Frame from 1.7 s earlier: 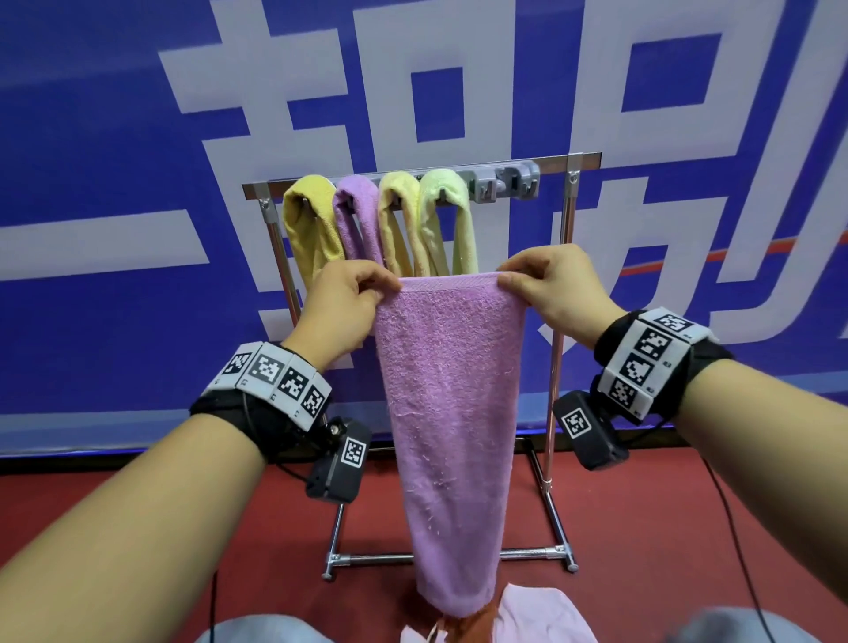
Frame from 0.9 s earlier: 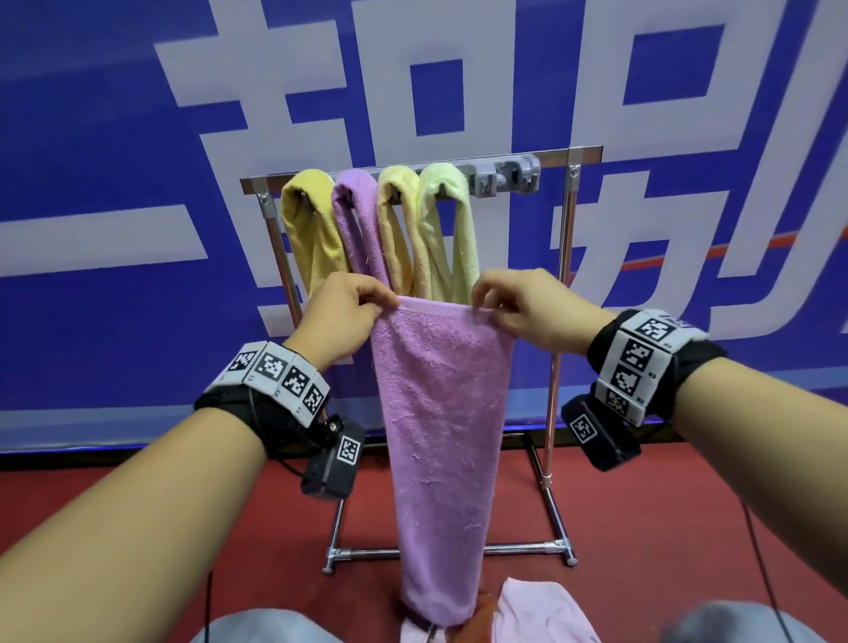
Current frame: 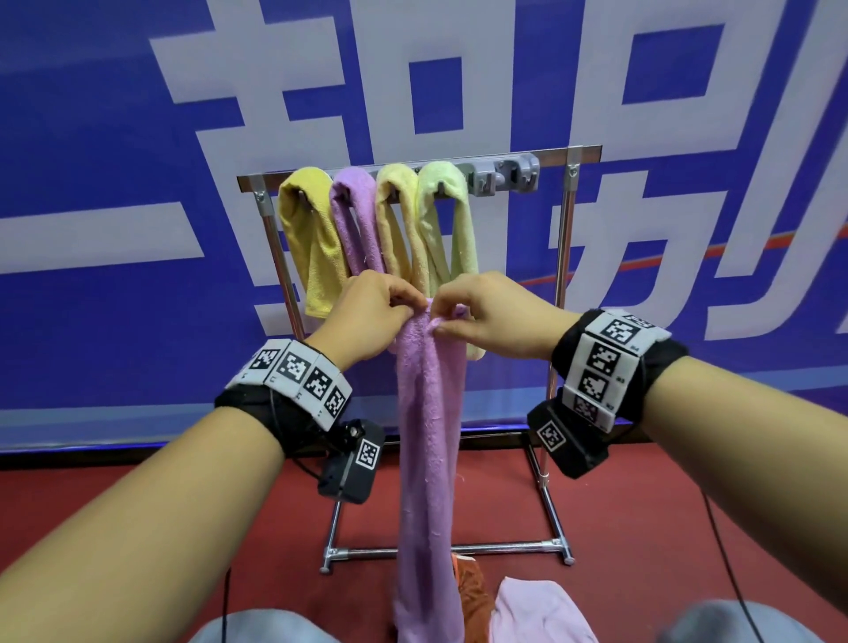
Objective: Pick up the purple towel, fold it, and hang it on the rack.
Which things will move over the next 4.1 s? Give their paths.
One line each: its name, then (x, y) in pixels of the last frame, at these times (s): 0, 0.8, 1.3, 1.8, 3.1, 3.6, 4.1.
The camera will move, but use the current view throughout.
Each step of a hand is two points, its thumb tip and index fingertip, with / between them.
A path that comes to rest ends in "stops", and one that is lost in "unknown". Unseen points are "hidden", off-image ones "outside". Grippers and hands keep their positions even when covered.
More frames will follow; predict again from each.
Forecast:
purple towel: (429, 464) (451, 454) (452, 453) (441, 438) (454, 326) (464, 305) (440, 253)
left hand: (409, 306)/(428, 304) (430, 311)/(446, 292) (430, 309)/(447, 287) (421, 298)/(434, 276) (435, 131)/(458, 109) (433, 131)/(452, 125) (405, 64)/(415, 46)
right hand: (431, 330)/(442, 325) (431, 312)/(443, 302) (424, 294)/(443, 296) (454, 307)/(456, 297) (440, 127)/(455, 85) (448, 198)/(448, 187) (431, 247)/(434, 236)

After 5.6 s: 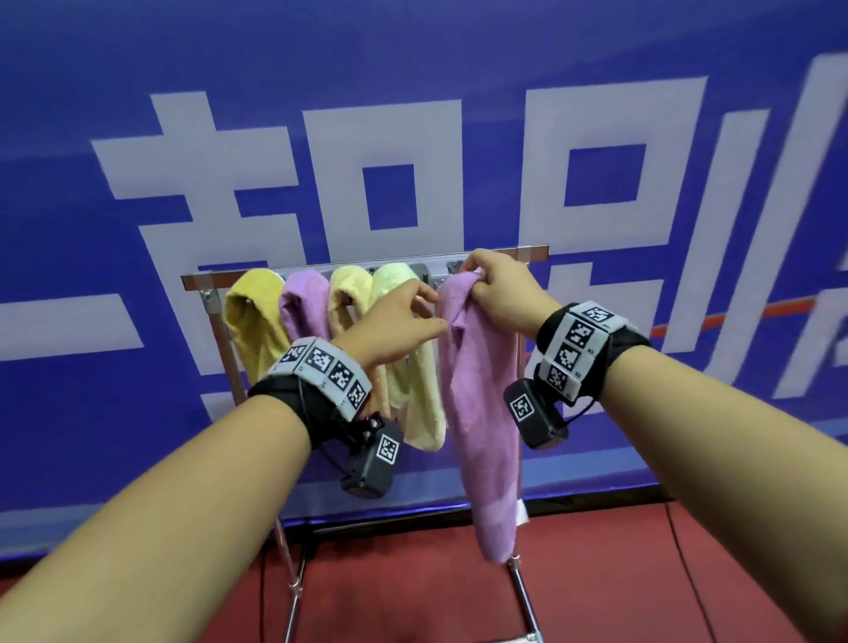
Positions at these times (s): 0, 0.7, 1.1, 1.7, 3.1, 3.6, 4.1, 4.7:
purple towel: (480, 384) (498, 336) (529, 353) (507, 350) (463, 347) (475, 345) (465, 344) (467, 340)
left hand: (442, 326)/(436, 307) (462, 308)/(476, 310) (466, 317)/(472, 312) (444, 289)/(451, 279) (422, 295)/(426, 282) (425, 286)/(424, 283) (429, 293)/(426, 281) (429, 289)/(439, 281)
right hand: (478, 282)/(460, 279) (512, 280)/(515, 266) (524, 282)/(517, 280) (491, 280)/(479, 275) (460, 284)/(450, 271) (468, 279)/(458, 265) (462, 278)/(457, 271) (458, 279)/(450, 275)

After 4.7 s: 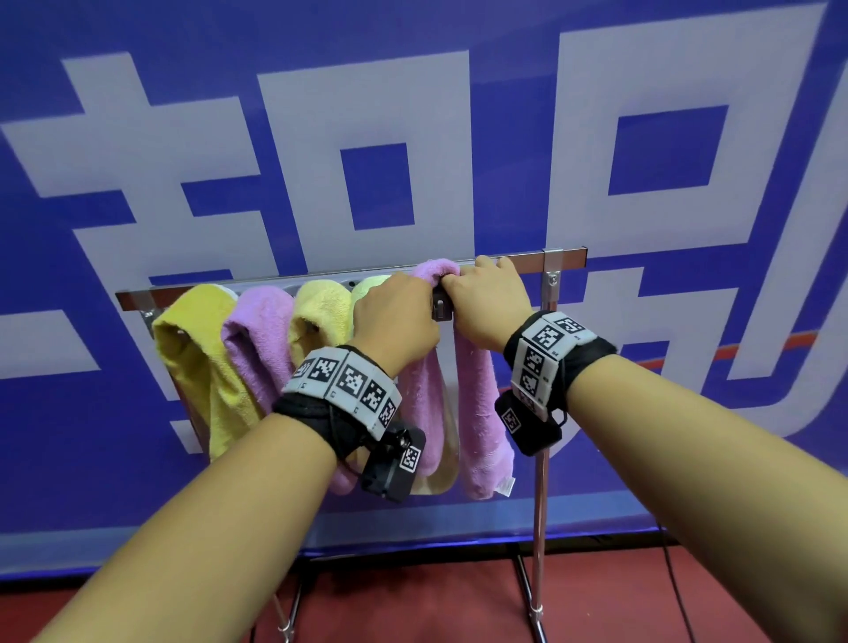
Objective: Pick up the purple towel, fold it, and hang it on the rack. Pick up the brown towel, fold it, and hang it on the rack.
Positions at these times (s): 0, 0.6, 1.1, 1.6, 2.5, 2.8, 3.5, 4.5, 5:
purple towel: (474, 384) (471, 385) (467, 385) (469, 383) (466, 372) (463, 370) (455, 372) (433, 462) (433, 462)
left hand: (421, 316)/(435, 306) (414, 314)/(415, 297) (424, 295)/(419, 277) (414, 294)/(417, 282) (416, 307)/(414, 303) (427, 302)/(422, 287) (429, 332)/(427, 323) (357, 566)/(371, 542) outside
right hand: (463, 298)/(453, 292) (464, 296)/(452, 291) (452, 296)/(439, 295) (467, 317)/(464, 303) (489, 310)/(469, 296) (457, 291)/(450, 287) (461, 310)/(449, 312) (405, 555)/(393, 512) outside

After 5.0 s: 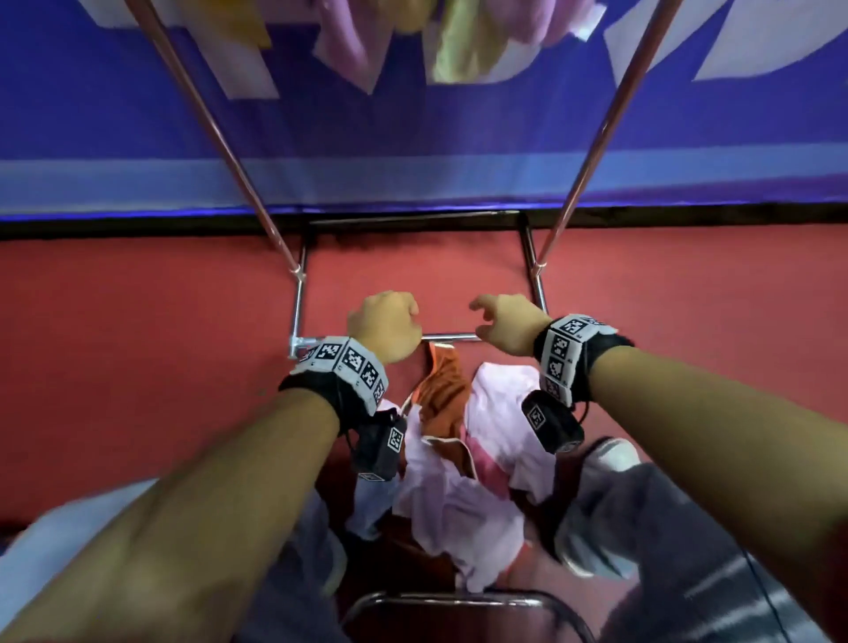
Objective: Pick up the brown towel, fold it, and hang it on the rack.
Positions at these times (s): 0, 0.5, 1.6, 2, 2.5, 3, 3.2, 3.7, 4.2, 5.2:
brown towel with orange border: (443, 402) (439, 388) (442, 403) (453, 374) (497, 354) (531, 412) (552, 424) (506, 374) (571, 437) (581, 465)
left hand: (410, 322)/(421, 317) (407, 381)/(417, 383) (437, 376)/(439, 374) (453, 311)/(451, 311) (497, 223)/(516, 221) (436, 216)/(454, 217) (534, 279)/(534, 234) (453, 136)/(504, 102) (610, 250)/(617, 161) (599, 164)/(605, 154)
right hand: (480, 330)/(472, 307) (459, 393)/(460, 393) (453, 374)/(443, 367) (471, 330)/(459, 307) (517, 341)/(511, 298) (576, 242)/(574, 258) (516, 224)/(519, 232) (580, 245)/(612, 275) (571, 164)/(593, 184) (580, 195)/(601, 240)

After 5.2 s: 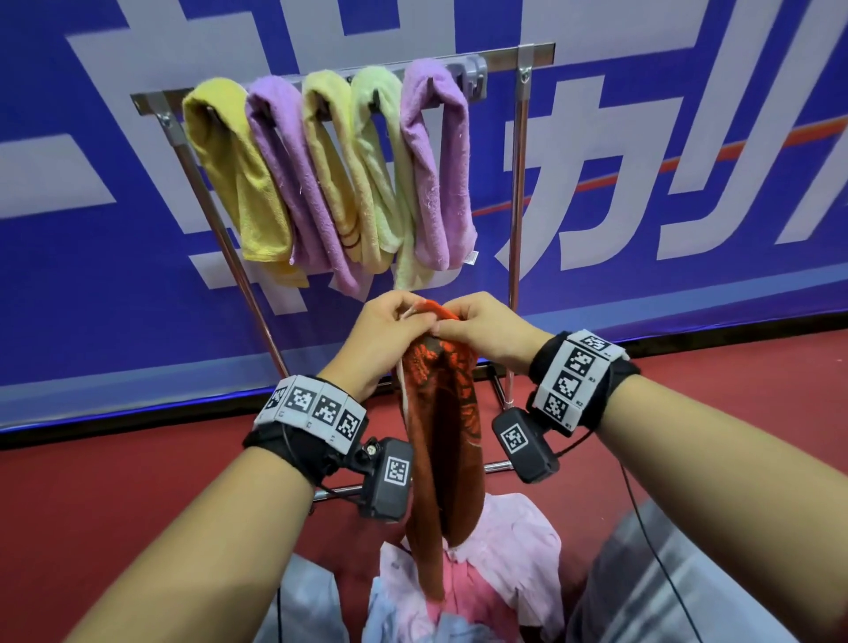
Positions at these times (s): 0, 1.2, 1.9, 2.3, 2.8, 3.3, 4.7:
brown towel with orange border: (444, 431) (419, 428) (426, 420) (422, 428) (445, 430) (427, 424) (430, 436)
left hand: (431, 316)/(433, 313) (346, 299)/(354, 313) (397, 317)/(405, 318) (387, 313)/(393, 305) (410, 305)/(410, 313) (409, 303)/(413, 305) (393, 306)/(400, 302)
right hand: (430, 328)/(441, 342) (486, 315)/(471, 297) (414, 321)/(440, 323) (414, 311)/(445, 318) (419, 300)/(436, 309) (413, 304)/(441, 297) (419, 324)/(427, 317)

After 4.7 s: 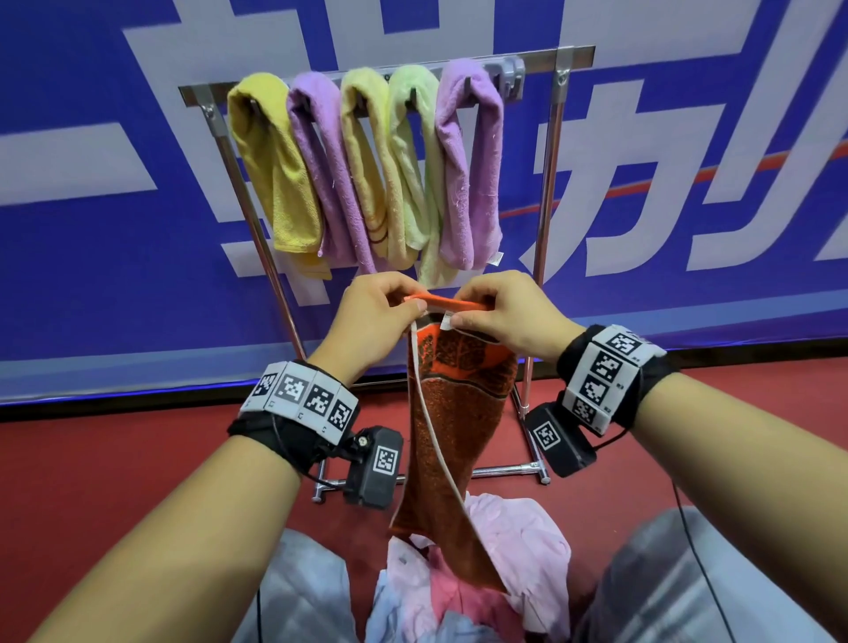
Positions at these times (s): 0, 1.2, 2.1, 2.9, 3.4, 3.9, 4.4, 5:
brown towel with orange border: (450, 431) (421, 367) (440, 206) (414, 229) (364, 229) (389, 238) (399, 223) (391, 222)
left hand: (421, 301)/(428, 298) (388, 202)/(401, 195) (339, 3)/outside (338, 34)/(338, 15) (330, 35)/(345, 28) (350, 41)/(368, 34) (347, 31)/(365, 21) (353, 25)/(372, 22)
right hand: (446, 320)/(454, 314) (478, 228)/(488, 228) outside (478, 14)/(442, 37) (408, 60)/(407, 59) (373, 29)/(383, 37) (384, 2)/(398, 14) (380, 23)/(390, 37)

